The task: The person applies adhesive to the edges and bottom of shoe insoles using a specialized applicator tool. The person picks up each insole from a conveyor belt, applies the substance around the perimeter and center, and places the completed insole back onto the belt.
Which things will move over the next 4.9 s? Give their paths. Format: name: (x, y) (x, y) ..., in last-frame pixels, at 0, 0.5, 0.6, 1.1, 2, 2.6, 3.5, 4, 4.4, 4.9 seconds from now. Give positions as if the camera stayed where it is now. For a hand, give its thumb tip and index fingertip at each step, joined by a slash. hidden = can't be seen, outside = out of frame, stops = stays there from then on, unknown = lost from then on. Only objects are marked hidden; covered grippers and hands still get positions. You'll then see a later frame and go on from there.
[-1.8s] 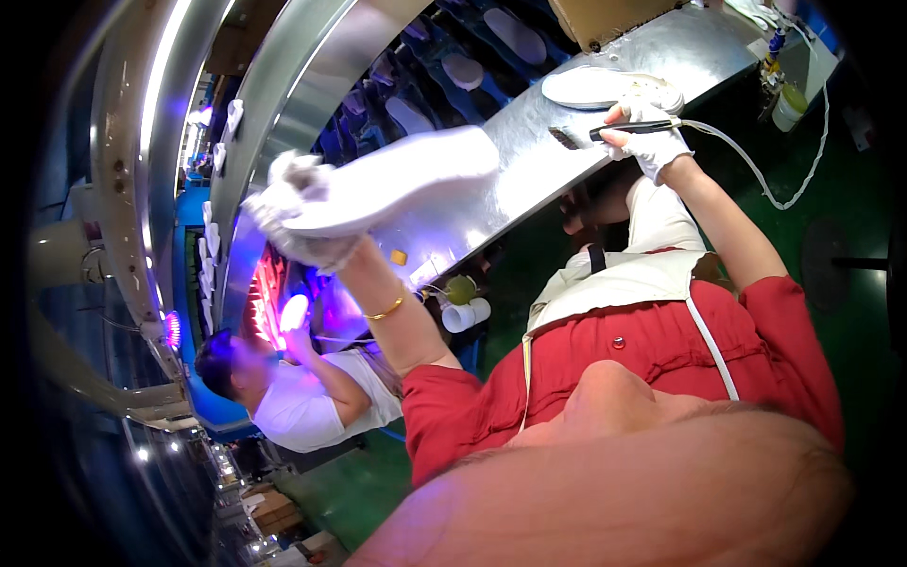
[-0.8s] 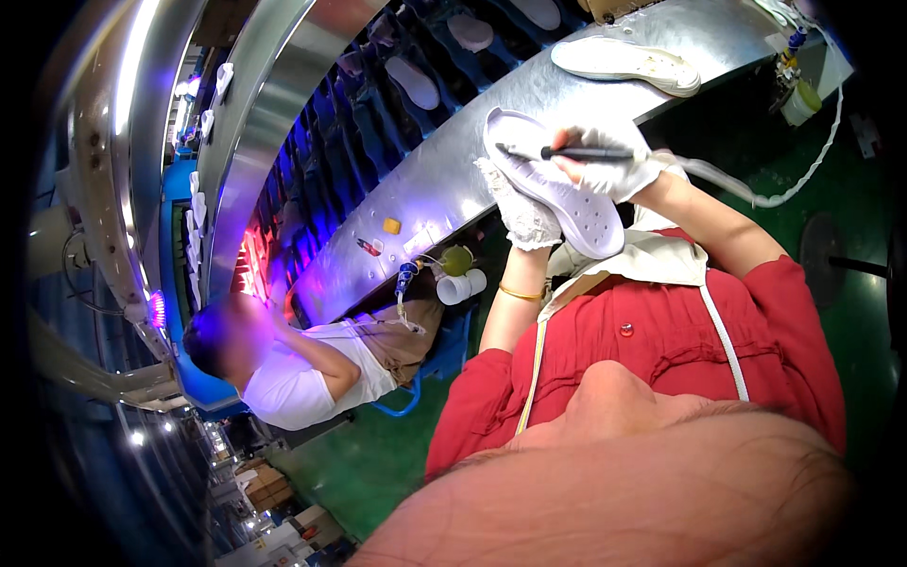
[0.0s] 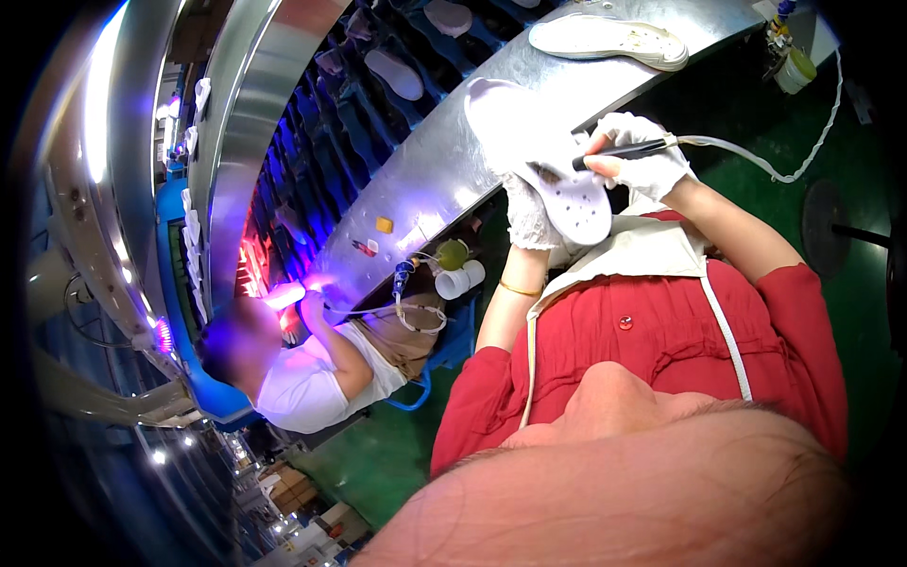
white shoe sole: (536, 159) (458, 124) (447, 128) (446, 117) (499, 99) (426, 93) (541, 143) (512, 134) (500, 124) (477, 100)
black glue applicator brush with hose: (609, 156) (577, 159) (573, 130) (575, 128) (569, 123) (580, 83) (581, 134) (589, 154) (589, 128) (583, 143)
left hand: (498, 165)/(555, 137) (438, 139)/(473, 87) (429, 146)/(461, 88) (416, 152)/(464, 86) (469, 76)/(509, 75) (379, 123)/(418, 83) (481, 127)/(526, 100) (452, 129)/(482, 96) (448, 144)/(473, 105) (460, 141)/(481, 97)
right hand: (591, 166)/(594, 158) (554, 169)/(551, 159) (557, 141)/(554, 139) (559, 140)/(553, 134) (561, 148)/(551, 142) (565, 107)/(562, 96) (559, 143)/(557, 131) (566, 175)/(560, 163) (563, 136)/(560, 135) (561, 163)/(560, 153)

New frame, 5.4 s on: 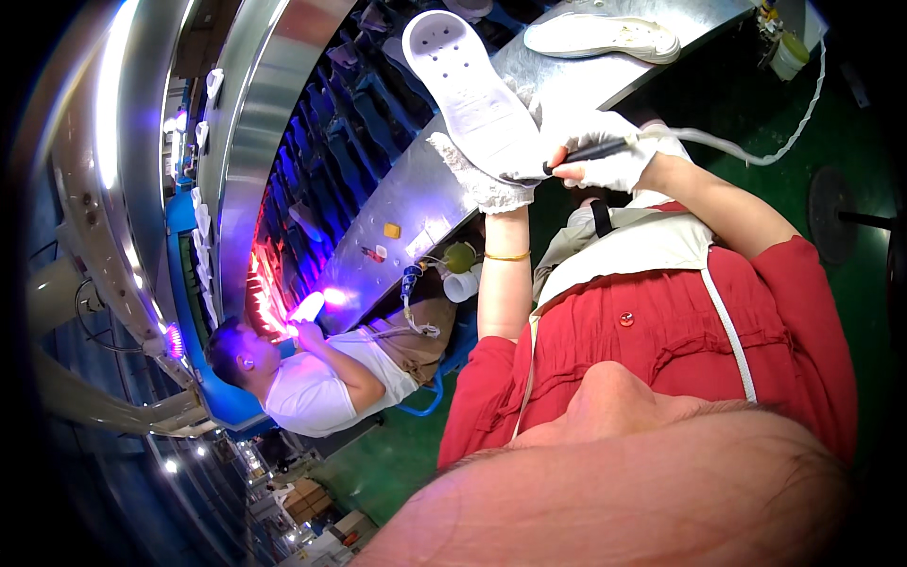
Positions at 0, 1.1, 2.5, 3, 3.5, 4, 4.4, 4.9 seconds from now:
white shoe sole: (473, 96) (472, 84) (534, 100) (529, 123) (503, 95) (504, 111) (518, 127) (511, 134)
black glue applicator brush with hose: (578, 156) (572, 152) (579, 110) (581, 102) (582, 101) (558, 153) (566, 54) (585, 126)
left hand: (431, 141)/(462, 90) (419, 121)/(461, 78) (490, 85)/(516, 84) (502, 95)/(519, 89) (455, 108)/(498, 81) (466, 143)/(498, 121) (478, 154)/(520, 109) (464, 161)/(501, 123)
right hand: (562, 172)/(556, 165) (554, 171)/(550, 160) (576, 149)/(566, 142) (576, 135)/(565, 123) (553, 128)/(550, 115) (535, 165)/(532, 151) (539, 78)/(538, 72) (567, 152)/(558, 136)

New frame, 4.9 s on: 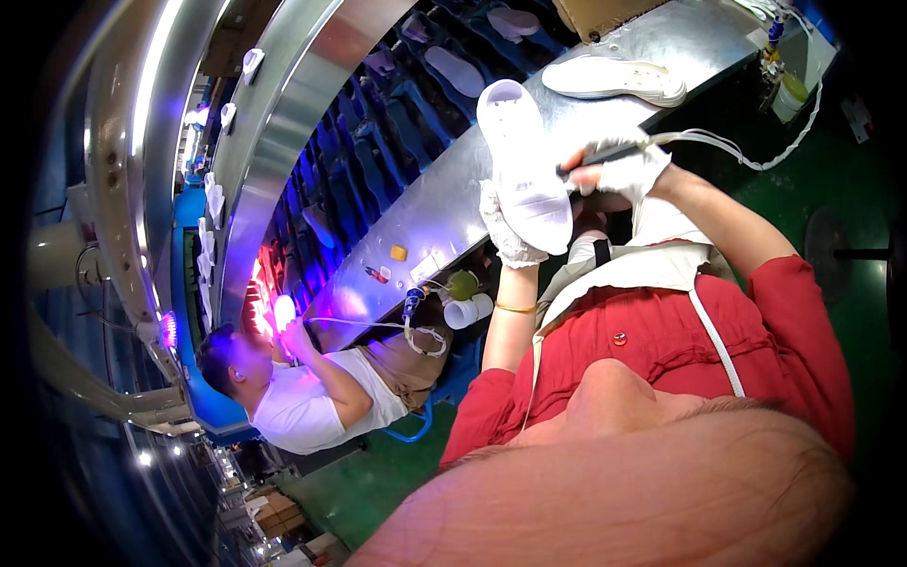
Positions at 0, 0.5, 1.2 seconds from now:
white shoe sole: (523, 164) (517, 159) (504, 151)
black glue applicator brush with hose: (592, 160) (607, 177) (597, 147)
left hand: (478, 187)/(515, 154) (492, 175)/(512, 150) (461, 180)/(497, 140)
right hand: (575, 183)/(566, 169) (594, 176)/(581, 176) (574, 156)/(573, 154)

